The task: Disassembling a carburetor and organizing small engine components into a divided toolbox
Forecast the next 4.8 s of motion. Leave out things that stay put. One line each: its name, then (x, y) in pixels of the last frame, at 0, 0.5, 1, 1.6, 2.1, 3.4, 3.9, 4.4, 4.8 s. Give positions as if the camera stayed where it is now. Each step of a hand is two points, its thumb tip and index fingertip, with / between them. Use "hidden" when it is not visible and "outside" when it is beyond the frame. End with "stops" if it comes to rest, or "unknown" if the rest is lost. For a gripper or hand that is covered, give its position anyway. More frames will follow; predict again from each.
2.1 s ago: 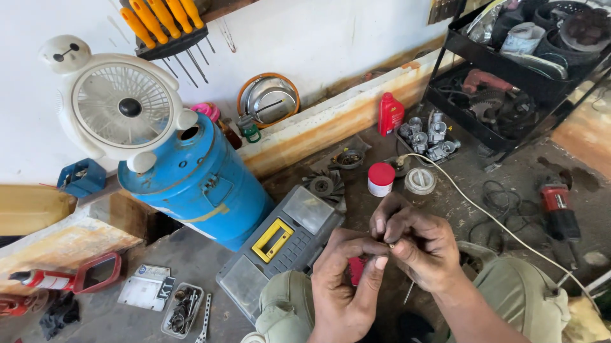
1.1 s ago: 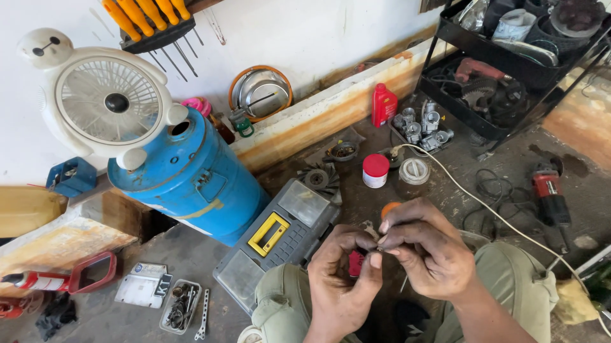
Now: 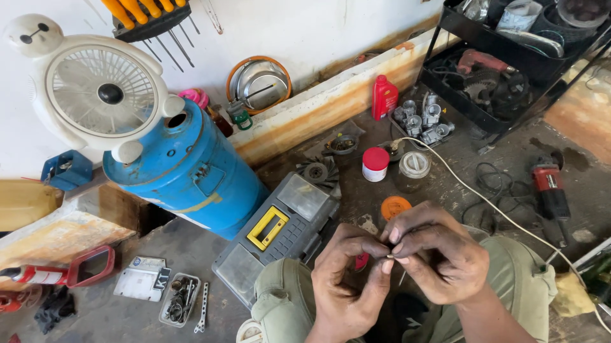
small brass carburetor part: (390, 256) (391, 257) (399, 258) (402, 266) (399, 266) (397, 258) (400, 260) (376, 250) hidden
left hand: (391, 265)/(386, 253) (389, 263)/(386, 254) (390, 259)/(392, 260) (393, 266)/(398, 265) (390, 265)/(396, 261) (396, 264)/(393, 261) unknown
right hand: (397, 256)/(402, 252) (396, 260)/(400, 253) (406, 261)/(408, 254) (410, 267)/(414, 261) (406, 268)/(412, 262) (401, 259)/(404, 255) (394, 273)/(397, 268) (381, 255)/(383, 249) (368, 245)/(364, 238)

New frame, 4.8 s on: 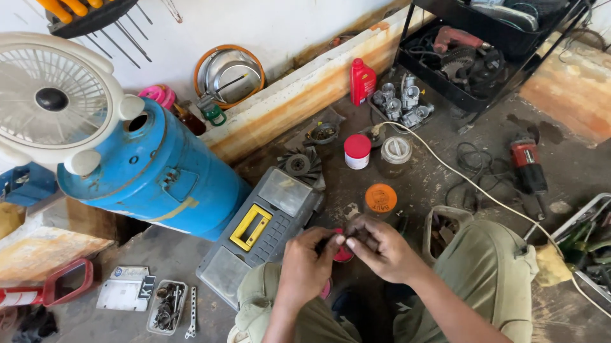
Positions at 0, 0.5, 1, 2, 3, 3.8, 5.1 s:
gray toolbox with yellow handle: (260, 238) (260, 238) (262, 225) (270, 224) (274, 214) (277, 206) (277, 206)
left hand: (339, 241)/(337, 240) (296, 171)/(295, 171) (296, 185)/(294, 177) (210, 255)/(207, 252) (235, 266)/(230, 275) (229, 277)/(220, 270) (230, 275)/(220, 268)
right hand: (353, 244)/(349, 237) (343, 157)/(346, 154) (343, 131)/(344, 130) (313, 189)/(319, 184) (240, 270)/(230, 247) (252, 250)/(238, 228) (245, 252)/(232, 231)

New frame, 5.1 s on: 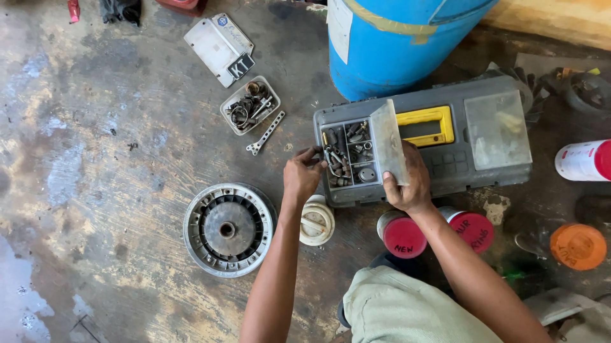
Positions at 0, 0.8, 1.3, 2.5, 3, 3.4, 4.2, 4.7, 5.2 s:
left hand: (326, 166)/(320, 149) (325, 166)/(321, 149) (323, 151)/(319, 150) (319, 171)/(340, 151) (315, 176)/(320, 152) (319, 177)/(320, 155) (318, 176)/(321, 157) (344, 169)/(357, 146) (343, 189)/(362, 166)
right hand: (383, 173)/(394, 137) (381, 174)/(392, 141) (377, 175)/(389, 141) (378, 198)/(384, 153) (386, 187)/(395, 143) (386, 185)/(394, 145) (382, 186)/(390, 144) (383, 183)/(392, 143) (386, 189)/(396, 145)

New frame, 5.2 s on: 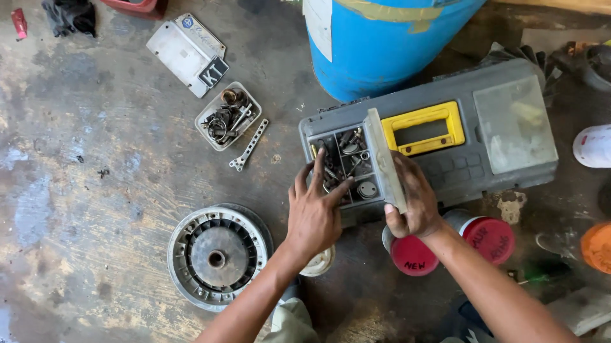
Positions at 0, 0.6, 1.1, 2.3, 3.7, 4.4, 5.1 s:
left hand: (332, 208)/(351, 179) (338, 174)/(342, 165) (341, 167)/(340, 167) (335, 169)/(341, 154) (341, 169)/(346, 163) (342, 153)/(344, 147) (345, 166)/(341, 165)

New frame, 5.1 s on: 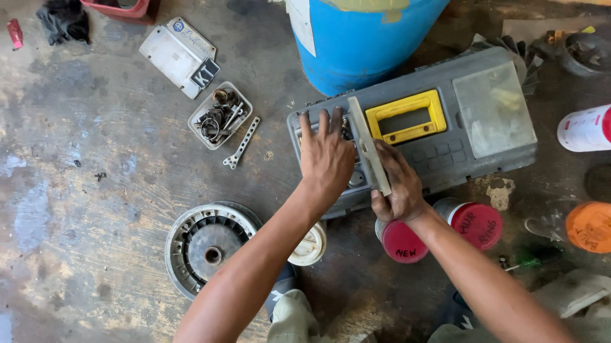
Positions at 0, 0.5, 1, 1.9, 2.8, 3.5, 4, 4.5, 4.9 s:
red jar lid marked NEW: (405, 241) (405, 241) (405, 241) (405, 241) (405, 241) (405, 241) (405, 241) (391, 236) (400, 241)
left hand: (339, 156)/(334, 155) (348, 155)/(337, 149) (337, 154)/(335, 148) (323, 174)/(329, 172) (347, 169)/(334, 154) (306, 149)/(302, 136) (307, 164)/(313, 160) (355, 218)/(360, 206) (367, 242)/(351, 234)
right hand: (369, 191)/(372, 144) (368, 192)/(372, 145) (368, 190)/(372, 145) (369, 188)/(370, 145) (367, 185)/(370, 140) (360, 190)/(361, 143) (352, 190)/(338, 165) (382, 247)/(386, 212) (395, 270)/(399, 211)

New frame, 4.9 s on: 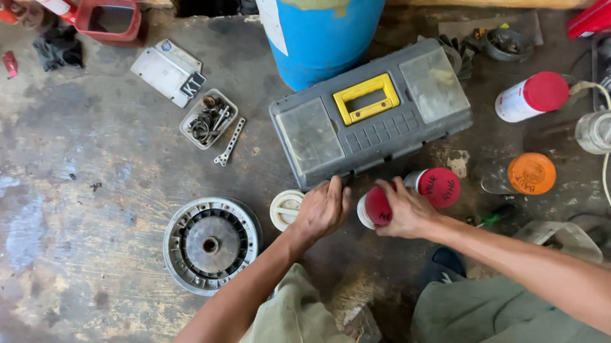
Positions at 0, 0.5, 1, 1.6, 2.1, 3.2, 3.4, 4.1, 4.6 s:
small metal bushing: hidden hidden hidden (287, 144) (301, 149) hidden hidden hidden hidden
red jar lid marked NEW: (381, 206) (324, 135) (325, 120) (394, 124) (383, 122) (352, 120) stops
white plastic jar: (369, 211) (317, 141) (322, 143) (324, 129) (324, 129) (317, 136) (325, 135) (325, 132) (321, 130)
translucent inner jar lid: hidden hidden (327, 142) (328, 127) (328, 127) (315, 129) (320, 97) hidden hidden
left hand: (352, 195)/(339, 193) (339, 180)/(305, 140) (298, 153)/(284, 126) (267, 147)/(301, 134) (282, 151)/(318, 137) (334, 157)/(299, 138) (337, 163)/(299, 139) (337, 160)/(297, 142) (330, 148)/(294, 139)
right hand: (379, 233)/(378, 183) (320, 161)/(341, 110) (368, 143)/(318, 110) (411, 154)/(388, 100) (401, 155)/(374, 103) (312, 153)/(320, 142) (332, 102)/(339, 105) (350, 117)/(344, 105) (335, 117)/(333, 115)

